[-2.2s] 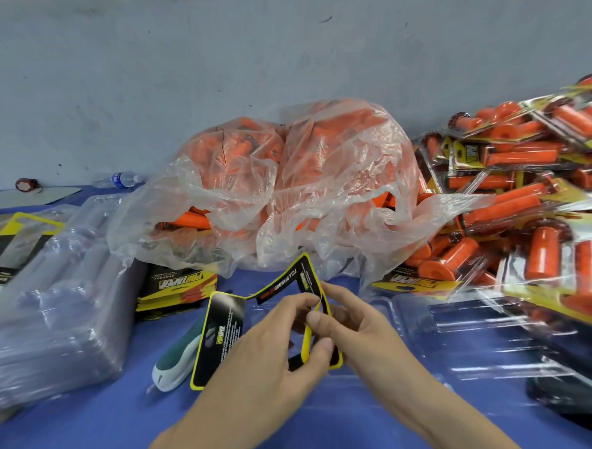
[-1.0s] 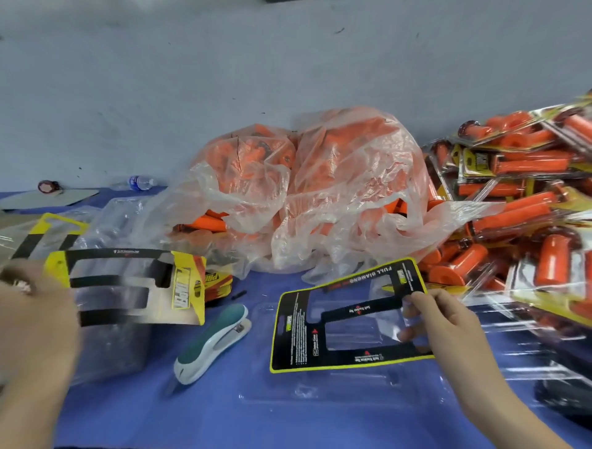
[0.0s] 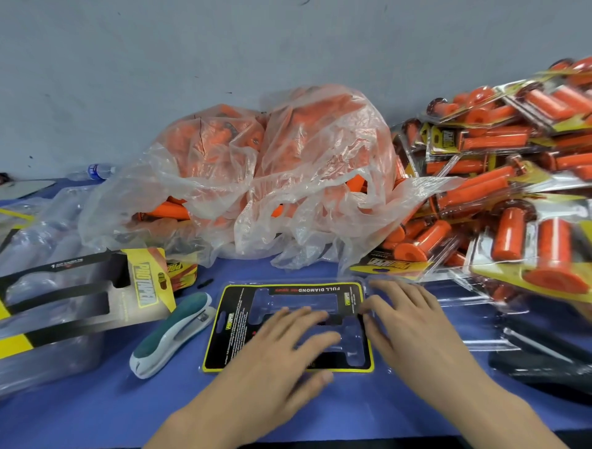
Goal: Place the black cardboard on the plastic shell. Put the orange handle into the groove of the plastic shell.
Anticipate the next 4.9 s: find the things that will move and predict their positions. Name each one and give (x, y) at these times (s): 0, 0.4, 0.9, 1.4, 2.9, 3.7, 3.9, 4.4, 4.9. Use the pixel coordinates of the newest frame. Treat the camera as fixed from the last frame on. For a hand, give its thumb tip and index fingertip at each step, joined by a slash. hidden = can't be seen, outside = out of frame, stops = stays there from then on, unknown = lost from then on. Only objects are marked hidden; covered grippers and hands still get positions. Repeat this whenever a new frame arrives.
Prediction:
black backing card with yellow border: (289, 326) (290, 322) (316, 323) (318, 321) stops
clear plastic clamshell: (370, 324) (372, 323) (391, 323) (385, 323) (423, 319) stops
orange handle grip: hidden hidden hidden hidden hidden (335, 245) (326, 263) (338, 340) (315, 253)
left hand: (329, 371)/(334, 336) (349, 380)/(362, 362) (307, 343)/(307, 297) (281, 336)/(277, 292) (296, 190)/(292, 188) (305, 242)/(297, 233) (285, 246)/(289, 246) (322, 272)/(331, 289) (314, 260)/(338, 288)
right hand: (372, 326)/(372, 319) (375, 332)/(374, 332) (403, 347)/(396, 346) (371, 318)/(366, 301) (393, 258)/(377, 239) (354, 270)/(356, 250) (342, 289)/(334, 262) (341, 268)/(331, 275) (333, 284)/(323, 266)

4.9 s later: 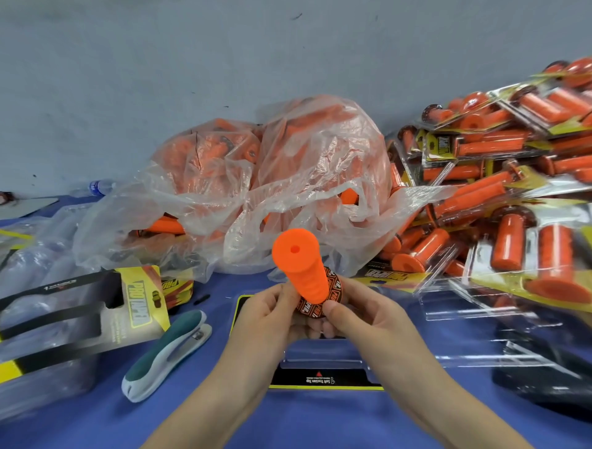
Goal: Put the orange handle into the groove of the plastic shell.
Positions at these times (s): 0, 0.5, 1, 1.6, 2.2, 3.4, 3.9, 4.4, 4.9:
orange handle grip: (305, 270) (344, 351) (366, 337) (303, 281) (312, 312) stops
left hand: (304, 278)/(330, 305) (318, 300)/(327, 292) (318, 297)/(320, 297) (263, 287)/(270, 299) (274, 302)/(268, 323) (168, 234)/(166, 244) (208, 232)/(206, 234) (173, 234)/(165, 231) (246, 215)/(245, 187)
right hand: (324, 302)/(312, 284) (346, 290)/(327, 279) (343, 295)/(331, 287) (373, 290)/(355, 270) (373, 318)/(367, 304) (346, 296)/(333, 275) (337, 306)/(325, 287) (333, 301)/(320, 283) (319, 288)/(309, 245)

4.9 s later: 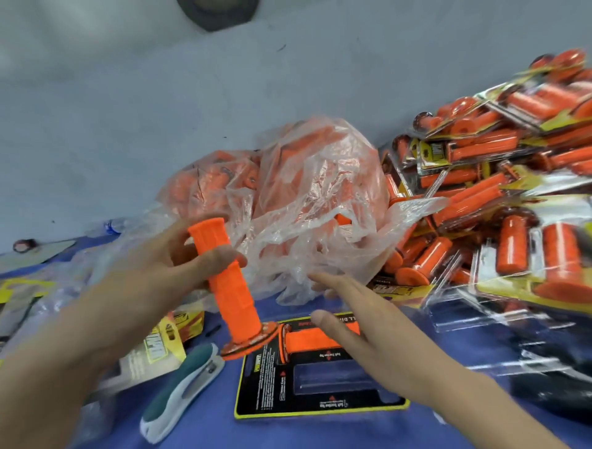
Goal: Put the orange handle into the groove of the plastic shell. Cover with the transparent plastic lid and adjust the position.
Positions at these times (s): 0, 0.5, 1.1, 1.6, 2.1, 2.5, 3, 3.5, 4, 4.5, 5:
black backing card with yellow border: (316, 359) (316, 359) (316, 359) (316, 359) (316, 359) (316, 359) (326, 373) (307, 379) (311, 372) (328, 368) (319, 371)
clear plastic clamshell: (439, 347) (439, 347) (439, 347) (439, 347) (439, 347) (419, 346) (330, 373) (311, 380) (315, 373) (333, 370) (324, 372)
orange handle grip: (313, 339) (313, 339) (313, 339) (313, 339) (313, 339) (313, 339) (330, 356) (320, 368) (326, 362) (343, 363) (336, 372)
orange handle grip: (229, 287) (301, 311) (330, 350) (359, 372) (343, 381) (343, 381) (359, 401) (340, 412) (334, 408) (327, 409) (310, 415)
left hand: (235, 258)/(237, 226) (272, 293)/(289, 290) (327, 370)/(326, 334) (354, 388)/(348, 359) (259, 337)/(256, 319) (247, 364)/(245, 357) (245, 392)/(253, 387) (337, 448)/(341, 418) (319, 424)/(322, 431) (327, 442)/(332, 427) outside
right hand: (316, 316)/(305, 273) (321, 306)/(311, 308) (382, 286)/(364, 277) (409, 294)/(388, 282) (457, 412)/(447, 431) (478, 375)/(500, 378) (402, 442)/(390, 424) outside/(377, 433) (402, 419)/(402, 410) (372, 442)/(379, 434) (359, 448)/(362, 436)

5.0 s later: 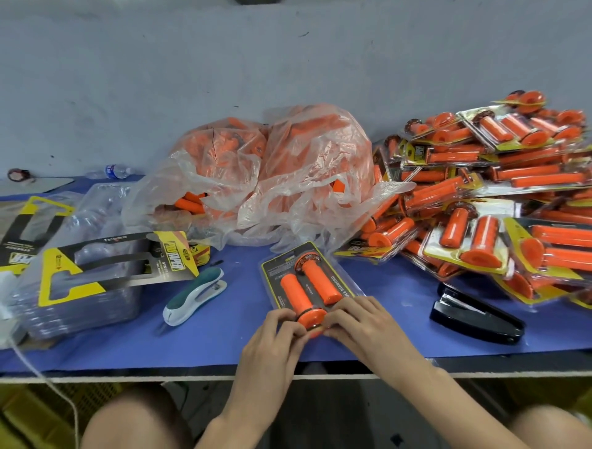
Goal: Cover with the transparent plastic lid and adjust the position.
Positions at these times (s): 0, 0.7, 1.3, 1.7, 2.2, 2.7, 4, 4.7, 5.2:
black backing card with yellow border: (305, 285) (301, 287) (300, 289) (312, 292) (327, 289) (299, 298) (296, 295) (317, 294) (312, 292)
clear plastic clamshell: (309, 285) (304, 286) (304, 288) (315, 291) (327, 289) (302, 298) (299, 294) (319, 294) (318, 291)
orange handle grip: (319, 280) (316, 281) (314, 279) (321, 279) (333, 278) (301, 286) (287, 294) (318, 303) (308, 301)
orange handle grip: (300, 298) (295, 294) (301, 301) (327, 307) (344, 301) (320, 301) (296, 277) (300, 283) (296, 282)
left hand: (308, 344)/(302, 338) (317, 337)/(307, 325) (316, 337)/(312, 335) (306, 320)/(312, 318) (277, 319)/(283, 315) (252, 321)/(251, 319) (301, 339)/(303, 321) (259, 325)/(263, 320) (259, 326)/(260, 320)
right hand: (326, 329)/(328, 326) (328, 326)/(331, 320) (331, 331)/(334, 323) (374, 329)/(369, 331) (365, 327)/(378, 328) (337, 314)/(339, 315) (339, 344)/(342, 345) (368, 305)/(344, 279) (337, 323)/(328, 320)

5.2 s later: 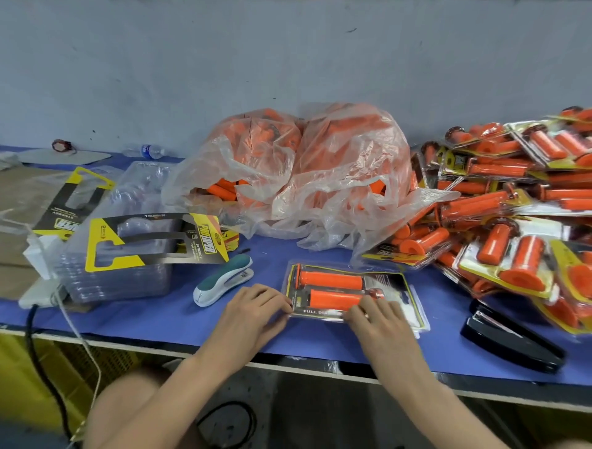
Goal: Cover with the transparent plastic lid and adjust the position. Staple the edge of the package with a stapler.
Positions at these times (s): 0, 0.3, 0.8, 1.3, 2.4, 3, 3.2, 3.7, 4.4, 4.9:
black backing card with yellow border: (347, 292) (341, 291) (335, 290) (330, 292) (336, 289) (315, 297) (316, 292) (323, 288) (328, 283) (332, 284)
clear plastic clamshell: (350, 292) (341, 291) (335, 290) (330, 292) (336, 289) (317, 297) (319, 292) (325, 289) (330, 283) (335, 284)
orange handle grip: (339, 301) (335, 301) (327, 300) (335, 302) (350, 290) (326, 287) (326, 280) (331, 279) (339, 278) (345, 278)
orange handle grip: (329, 280) (321, 277) (315, 276) (309, 284) (313, 298) (319, 316) (328, 312) (329, 304) (337, 301) (340, 300)
teal and white stapler: (223, 280) (223, 280) (223, 280) (223, 280) (223, 280) (223, 280) (223, 280) (223, 280) (262, 324) (297, 332)
left hand: (286, 319)/(288, 313) (275, 318)/(275, 314) (284, 322)/(296, 315) (282, 337)/(288, 323) (292, 328)/(285, 325) (301, 330)/(301, 329) (307, 324)/(308, 325) (278, 291)/(274, 283) (278, 283)/(277, 327) (318, 296)/(316, 333)
right hand: (364, 326)/(355, 322) (405, 318)/(408, 331) (389, 323)/(390, 330) (377, 323)/(377, 314) (317, 359)/(316, 349) (388, 329)/(369, 332) (389, 327)/(364, 312) (343, 333)/(333, 324) (347, 326)/(335, 314) (348, 326)/(334, 313)

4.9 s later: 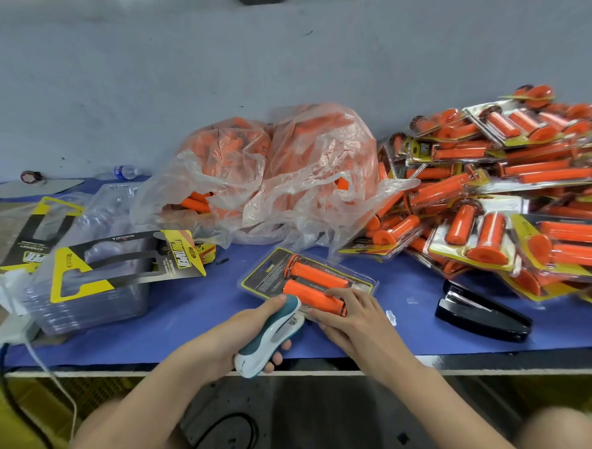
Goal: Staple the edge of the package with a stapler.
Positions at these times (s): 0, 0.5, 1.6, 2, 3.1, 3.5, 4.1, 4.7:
black backing card with yellow border: (305, 282) (304, 285) (310, 286) (316, 288) (314, 300) (313, 301) (320, 288) (313, 286)
clear plastic clamshell: (308, 282) (307, 285) (311, 286) (318, 288) (314, 300) (313, 301) (320, 288) (313, 286)
orange handle grip: (317, 275) (316, 276) (320, 275) (329, 277) (298, 289) (296, 296) stops
orange handle grip: (314, 297) (312, 299) (319, 297) (338, 297) (326, 281) (313, 276) (300, 274) (291, 275)
teal and white stapler: (270, 335) (287, 335) (190, 303) (176, 301) stops
left hand: (290, 297)/(294, 333) (308, 297)/(307, 339) (208, 271)/(181, 314) (249, 277)/(230, 267) (286, 323)/(281, 344) (274, 287)/(277, 301) (288, 312)/(298, 321) (255, 297)/(252, 313)
right hand: (324, 322)/(310, 311) (322, 327)/(317, 322) (339, 321)/(338, 319) (371, 318)/(359, 316) (376, 332)/(342, 320) (389, 307)/(339, 294) (302, 329)/(302, 319) (319, 313)/(316, 314)

